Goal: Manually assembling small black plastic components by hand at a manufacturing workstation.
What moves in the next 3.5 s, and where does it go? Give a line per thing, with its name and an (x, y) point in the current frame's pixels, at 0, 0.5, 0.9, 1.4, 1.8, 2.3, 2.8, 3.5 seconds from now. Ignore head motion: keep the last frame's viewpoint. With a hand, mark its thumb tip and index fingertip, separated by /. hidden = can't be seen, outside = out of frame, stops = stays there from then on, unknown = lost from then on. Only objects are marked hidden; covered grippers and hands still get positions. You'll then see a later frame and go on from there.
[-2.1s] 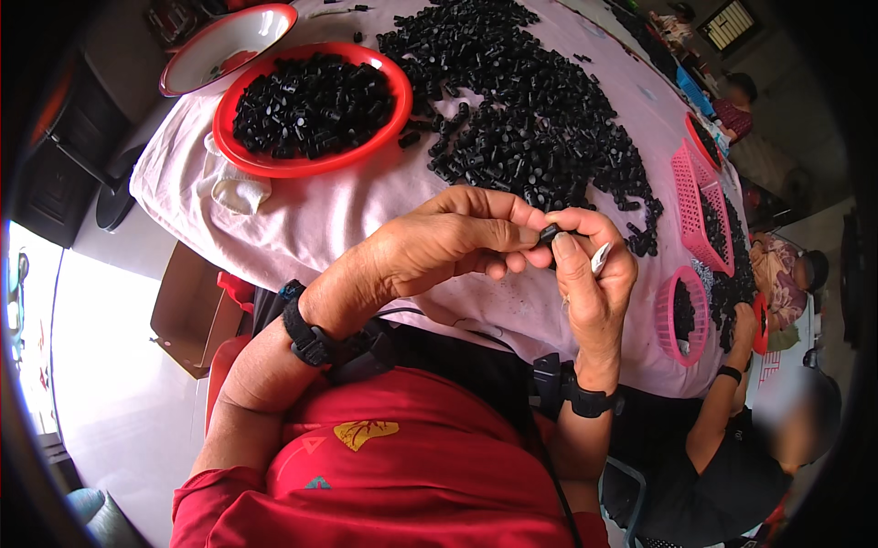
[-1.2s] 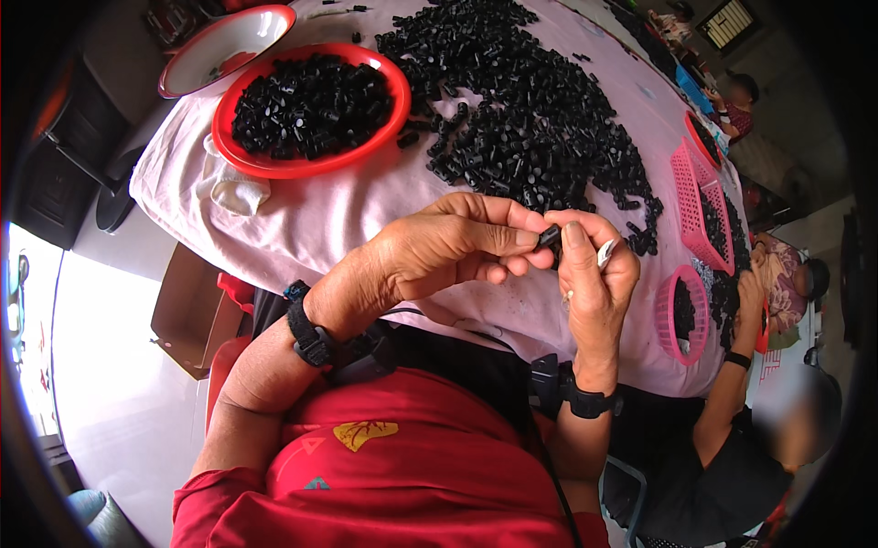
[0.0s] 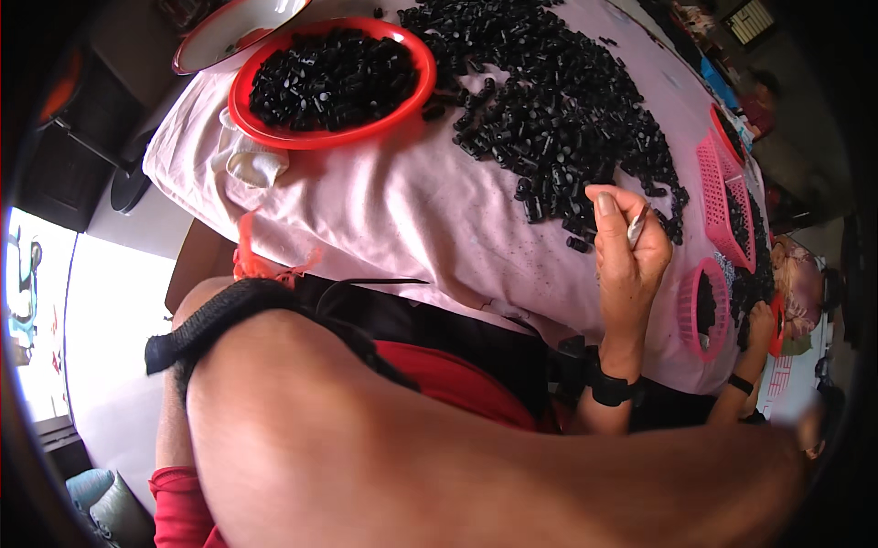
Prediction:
small blade with white-wrapped handle: (637, 226) (627, 228) (635, 231) (636, 236) (625, 229) (617, 227) stops
left hand: (560, 329)/(597, 313) (549, 398)/(588, 380) (537, 446)/(582, 419) (504, 495)/(566, 462) (511, 527)/(592, 491) outside/(603, 528) outside outside
right hand: (605, 198)/(593, 194) (587, 204)/(579, 200) (601, 200)/(590, 195) (598, 206)/(591, 201) (588, 204)/(581, 202) (582, 202)/(574, 202) (579, 203)/(573, 203) (572, 201)/(567, 199)

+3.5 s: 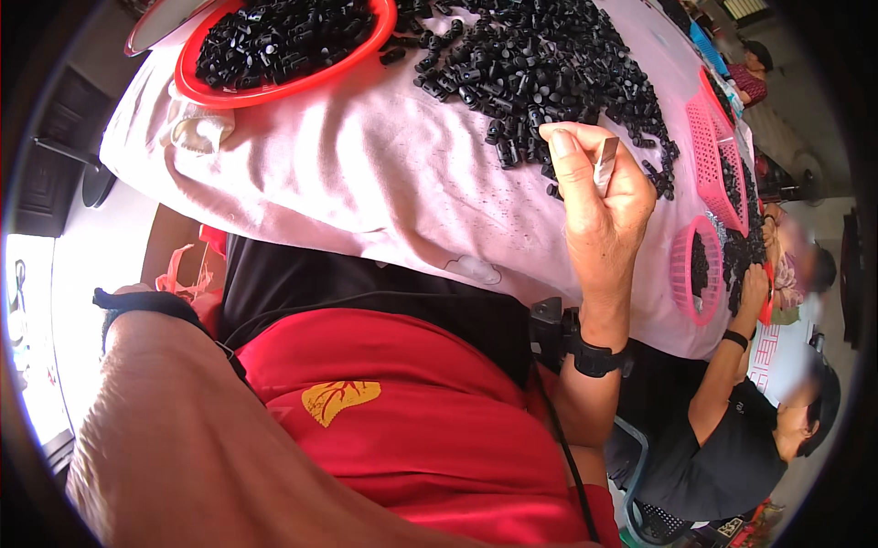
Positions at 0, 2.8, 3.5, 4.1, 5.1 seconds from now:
small blade with white-wrapped handle: (605, 164) (560, 161) (580, 166) (585, 167) hidden
right hand: (557, 138)/(551, 137) (559, 156)/(557, 151) (552, 152)/(553, 144) (555, 154)/(556, 145) (581, 140)/(574, 143)

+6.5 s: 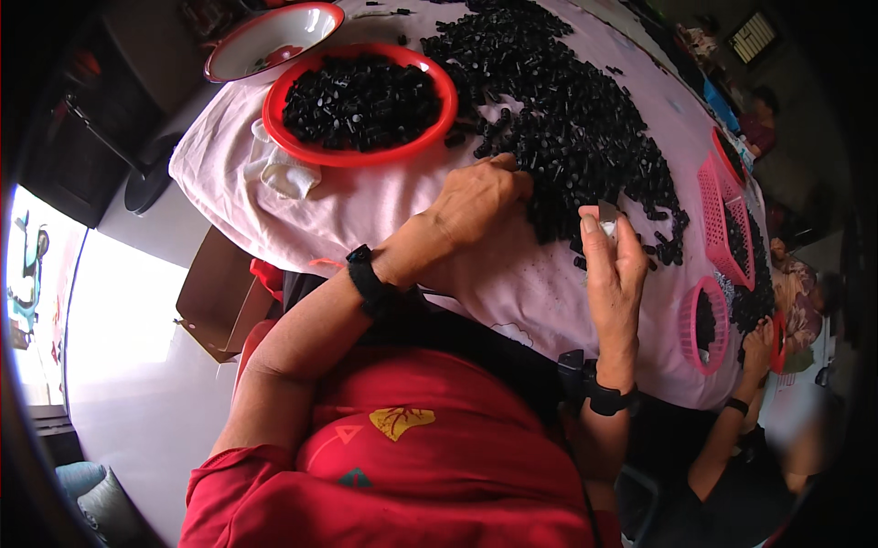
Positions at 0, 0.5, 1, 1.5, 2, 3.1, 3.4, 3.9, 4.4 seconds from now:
small blade with white-wrapped handle: (608, 222) (610, 245) (630, 253) (624, 249) (628, 251) (605, 251) stops
small black plastic component: hidden (570, 212) (581, 228) stops
left hand: (519, 203)/(523, 192) (561, 196)/(574, 209) (568, 210)/(577, 217) (567, 217)/(575, 218) (570, 216)/(580, 223) (570, 218)/(587, 229) (571, 217)/(587, 231) (576, 217)/(588, 230) (579, 212)/(584, 233)
right hand: (591, 216)/(586, 229) (571, 235)/(584, 232) (589, 235)/(595, 219) (588, 235)/(588, 212) (590, 233)/(588, 212) (553, 250)/(591, 248) (551, 250)/(593, 251) stops

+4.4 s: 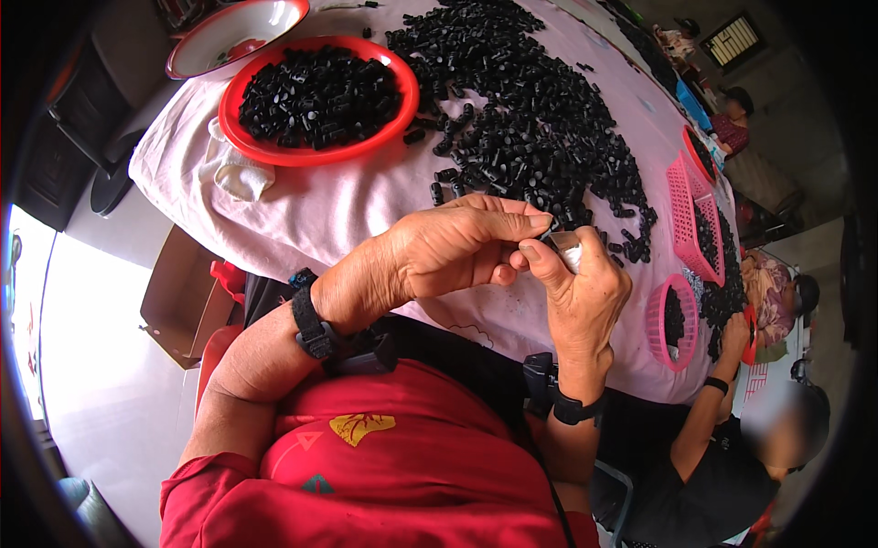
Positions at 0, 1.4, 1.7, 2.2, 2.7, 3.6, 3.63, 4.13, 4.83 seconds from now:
small blade with white-wrapped handle: (568, 249) (574, 251) (569, 248) (571, 250) (570, 250) (560, 253) (558, 253) (560, 254) (582, 266)
right hand: (516, 245)/(559, 257) (524, 244)/(558, 244) (516, 248)/(555, 248) (515, 248)/(561, 254) (514, 248)/(564, 255) (509, 248)/(560, 260) (508, 248)/(560, 259) (510, 247)/(557, 259) (547, 240)/(555, 225)

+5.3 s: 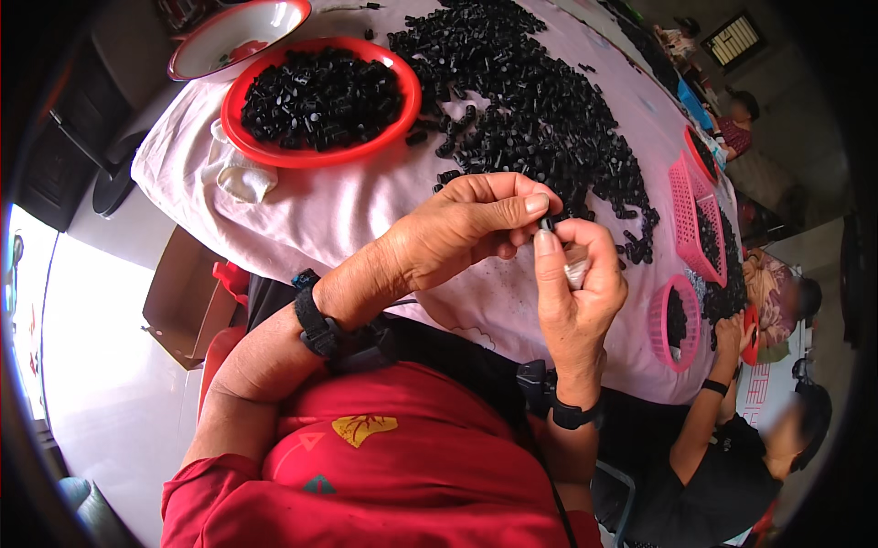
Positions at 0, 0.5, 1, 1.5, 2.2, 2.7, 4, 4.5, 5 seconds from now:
small blade with white-wrapped handle: (576, 266) (566, 254) (574, 249) (572, 250) (568, 250) (604, 261) (557, 256) (565, 251) hidden
left hand: (538, 200)/(554, 206) (547, 208)/(570, 215) (536, 209)/(560, 216) (540, 215)/(561, 223) (540, 213)/(561, 221) (535, 193)/(552, 207) (543, 214)/(564, 229) stops
right hand: (540, 237)/(557, 233) (525, 239)/(553, 247) (528, 241)/(563, 247) (521, 246)/(568, 252) (517, 246)/(565, 252) (566, 231)/(572, 220) (503, 251)/(545, 252) (510, 248)/(561, 257) unknown

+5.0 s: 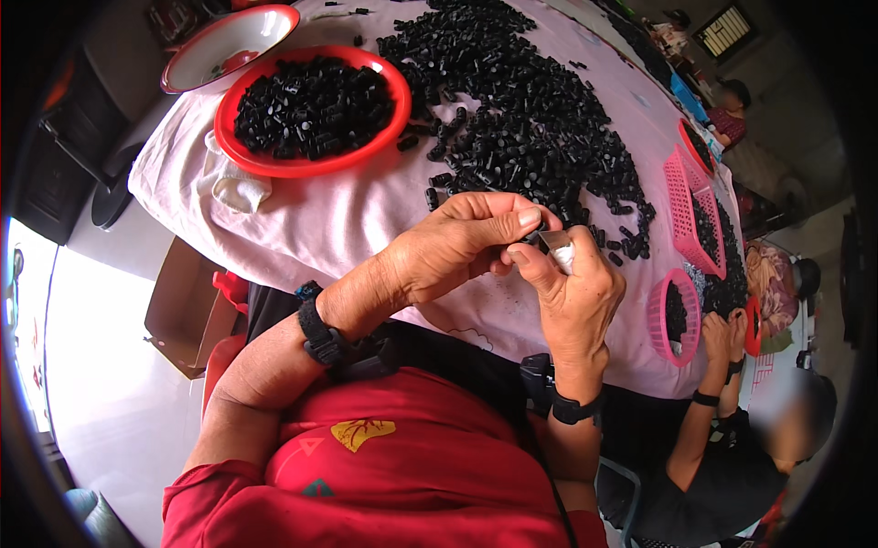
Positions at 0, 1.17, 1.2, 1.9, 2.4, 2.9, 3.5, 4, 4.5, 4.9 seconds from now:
small blade with white-wrapped handle: hidden (589, 257) (589, 257) (585, 266) (566, 252) (565, 252) (559, 250) (581, 250) (584, 215) (568, 216)
left hand: (531, 211)/(550, 229) (535, 211)/(547, 220) (535, 212)/(547, 222) (530, 205)/(551, 211) (536, 210)/(564, 220) (536, 215)/(563, 225) (534, 212)/(558, 223) (375, 83)/(394, 84) (449, 138)/(454, 142) (432, 200)/(429, 183)

